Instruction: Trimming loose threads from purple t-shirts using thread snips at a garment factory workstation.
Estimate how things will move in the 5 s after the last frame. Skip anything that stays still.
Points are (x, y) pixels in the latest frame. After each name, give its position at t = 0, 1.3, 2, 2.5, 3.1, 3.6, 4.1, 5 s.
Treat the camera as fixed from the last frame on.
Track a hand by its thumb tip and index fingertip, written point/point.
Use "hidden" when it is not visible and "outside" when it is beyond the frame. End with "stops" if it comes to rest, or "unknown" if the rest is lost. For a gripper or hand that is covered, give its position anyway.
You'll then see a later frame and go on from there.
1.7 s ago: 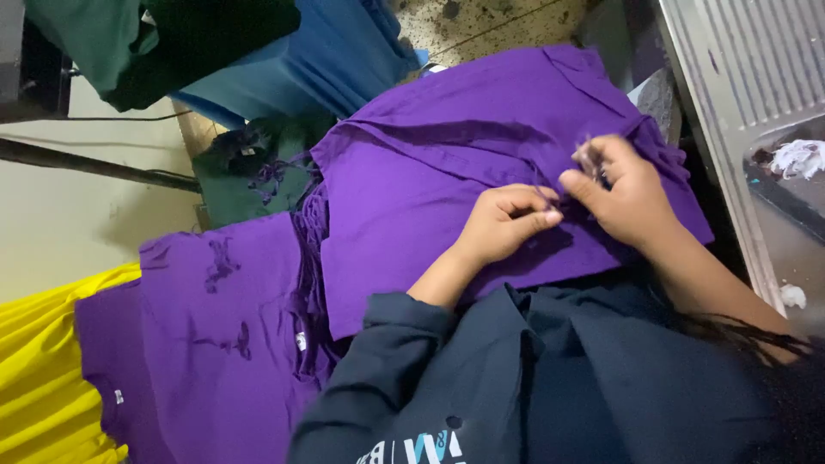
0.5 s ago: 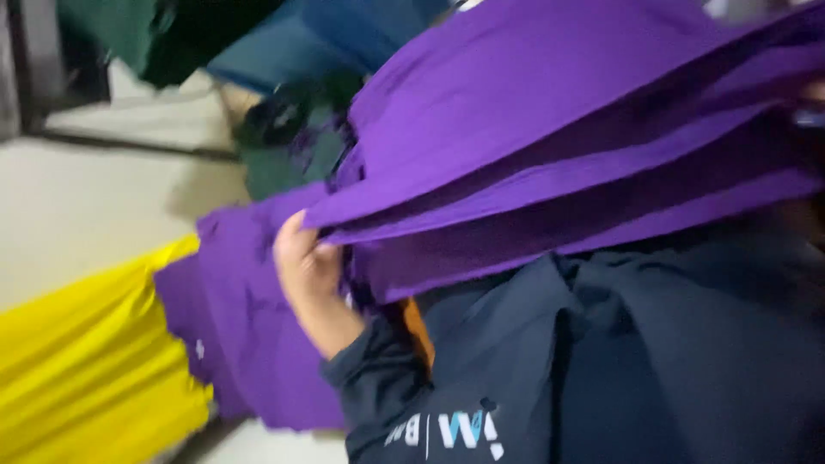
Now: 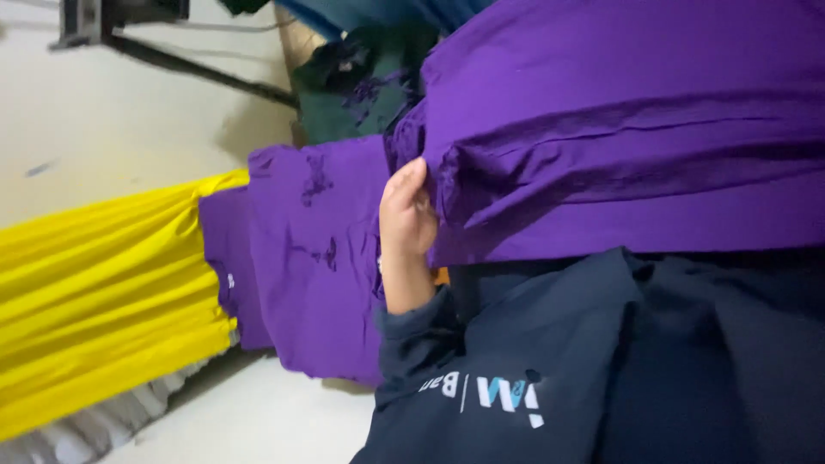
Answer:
purple t-shirt: (619, 122) (656, 107) (643, 95) (639, 109) (636, 110) (614, 108) (631, 116) (608, 115)
thread snips: hidden (535, 186) (615, 130) (582, 209) (559, 232) (565, 255) (544, 201) (510, 197)
left hand: (423, 169)/(434, 166) (508, 220)/(497, 212) (419, 187)/(407, 188) (404, 195)/(389, 178) (398, 177)/(399, 167) (488, 190)/(498, 206) (474, 199)/(478, 198) (497, 205)/(506, 190)
right hand: (688, 147)/(700, 126) (529, 206)/(529, 176) (589, 162)/(606, 130) (575, 220)/(568, 194) (558, 230)/(553, 209) (564, 257)/(561, 241) (548, 220)/(541, 196) (507, 209)/(522, 198)

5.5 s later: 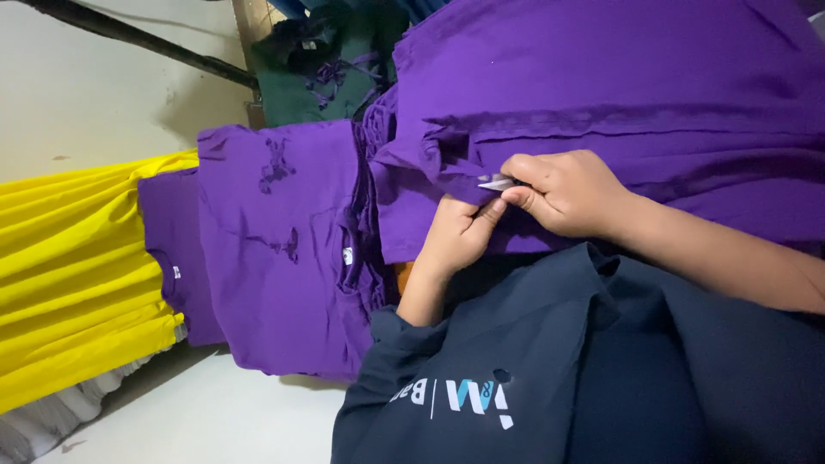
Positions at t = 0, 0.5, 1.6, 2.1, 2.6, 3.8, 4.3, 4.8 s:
thread snips: (504, 183) (500, 191) (508, 172) (509, 171) (509, 170) (512, 173) (517, 164) (514, 164)
left hand: (505, 198)/(517, 183) (447, 172)/(469, 197) (475, 175)/(480, 181) (489, 182)/(494, 175) (502, 184)/(507, 170) (469, 152)/(481, 174) (461, 163)/(473, 160) (483, 168)/(486, 167)
right hand: (503, 194)/(512, 183) (498, 201)/(506, 192) (508, 184)/(505, 170) (509, 183)/(506, 167) (508, 183)/(505, 163) (512, 183)/(505, 168) (513, 177)/(507, 161) (511, 177)/(507, 158)

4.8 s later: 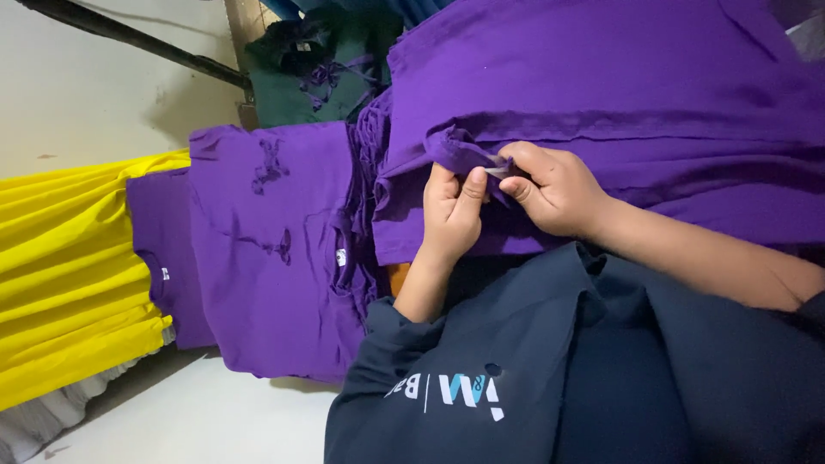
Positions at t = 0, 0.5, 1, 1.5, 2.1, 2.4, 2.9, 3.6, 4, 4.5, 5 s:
purple t-shirt: (599, 103) (593, 103) (588, 98) (590, 99) (618, 111) (631, 108) (634, 91) (677, 77) (694, 67) (700, 59) (698, 61)
thread snips: (505, 168) (508, 162) (511, 161) (510, 165) outside outside outside outside outside outside outside
left hand: (475, 171)/(478, 170) (482, 175)/(487, 159) (498, 179)/(506, 159) (498, 182)/(509, 162) (413, 224)/(416, 213) (376, 207)/(378, 201) (598, 185)/(635, 103) outside outside outside outside
right hand: (502, 180)/(498, 162) (505, 175)/(504, 161) (510, 169)/(504, 160) (507, 174)/(502, 161) (818, 140)/outside outside outside outside outside outside outside

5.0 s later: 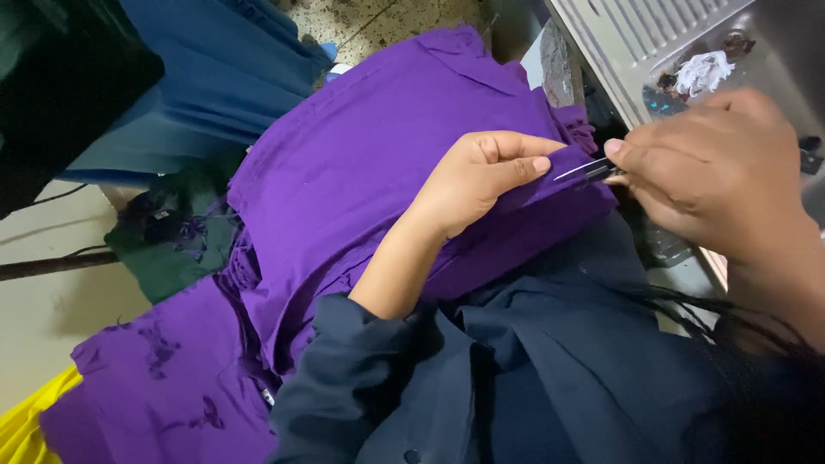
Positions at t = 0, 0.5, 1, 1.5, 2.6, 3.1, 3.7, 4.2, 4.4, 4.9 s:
thread snips: (597, 169) (598, 172) (591, 172) (604, 174) (583, 170) (568, 169) (565, 165) (576, 168) (572, 171) (544, 179)
left hand: (548, 163)/(565, 147) (548, 165)/(566, 150) (543, 161)/(563, 147) (533, 154)/(556, 144) (541, 153)/(561, 137) (534, 155)/(555, 137) (520, 164)/(534, 141) (527, 162)/(543, 145) (525, 162)/(542, 145) (525, 164)/(541, 151)
right hand: (608, 162)/(615, 159) (605, 170)/(613, 162) (602, 168)/(607, 161) (622, 168)/(617, 162) (601, 178)/(603, 152) (581, 165)/(581, 157) (579, 149)/(581, 154) (590, 163)/(590, 152) (585, 153)/(586, 160) (560, 160)/(559, 168)

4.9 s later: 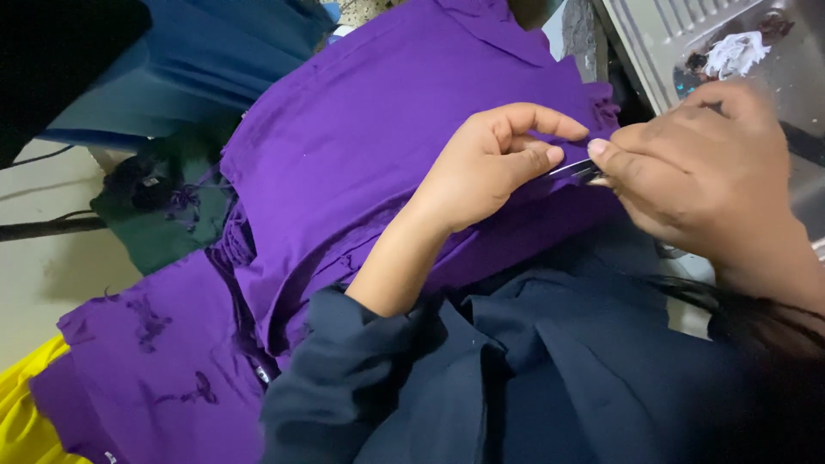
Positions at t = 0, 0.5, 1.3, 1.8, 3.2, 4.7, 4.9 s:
purple t-shirt: (400, 148) (400, 148) (385, 159) (382, 161) (369, 169) (348, 186) (344, 189)
thread snips: (580, 169) (560, 168) (543, 178) (532, 187) (475, 203) (434, 218) (434, 218)
left hand: (560, 150)/(581, 137) (529, 158)/(546, 132) (512, 168)/(536, 153) (513, 167)/(534, 150) (448, 193)/(462, 174) (398, 216)/(412, 198) (399, 218)/(410, 201)
right hand: (601, 148)/(599, 157) (579, 139)/(583, 164) (557, 152)/(559, 170) (543, 157)/(551, 181) (483, 178)/(496, 196) (438, 188)/(449, 202) (439, 188)/(451, 204)

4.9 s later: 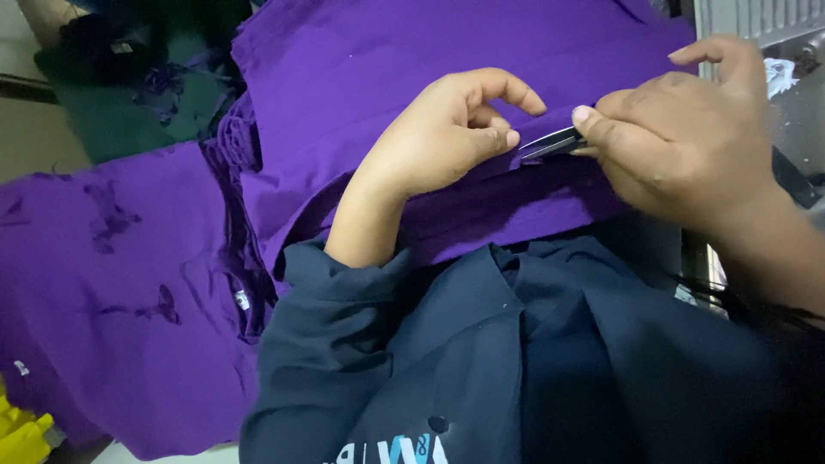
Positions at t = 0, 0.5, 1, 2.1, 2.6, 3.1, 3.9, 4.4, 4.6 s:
purple t-shirt: (458, 84) (457, 85) (460, 85) (451, 83) (453, 86) (445, 89) (442, 92) stops
thread snips: (559, 143) (562, 145) (556, 153) (518, 156) (515, 163) (494, 172) (478, 171) stops
left hand: (514, 135)/(538, 117) (515, 137)/(541, 120) (526, 138)/(551, 124) (510, 130)/(546, 111) (485, 147)/(509, 133) (480, 148)/(505, 134) (469, 142)/(490, 122) (445, 159)/(464, 144) (443, 159)/(460, 149)
right hand: (583, 107)/(591, 129) (584, 113)/(592, 131) (577, 123)/(581, 138) (542, 134)/(536, 149) (525, 135)/(531, 152) (504, 147)/(509, 163) (488, 147)/(495, 161) (494, 147)/(495, 159) (499, 144)/(499, 159)

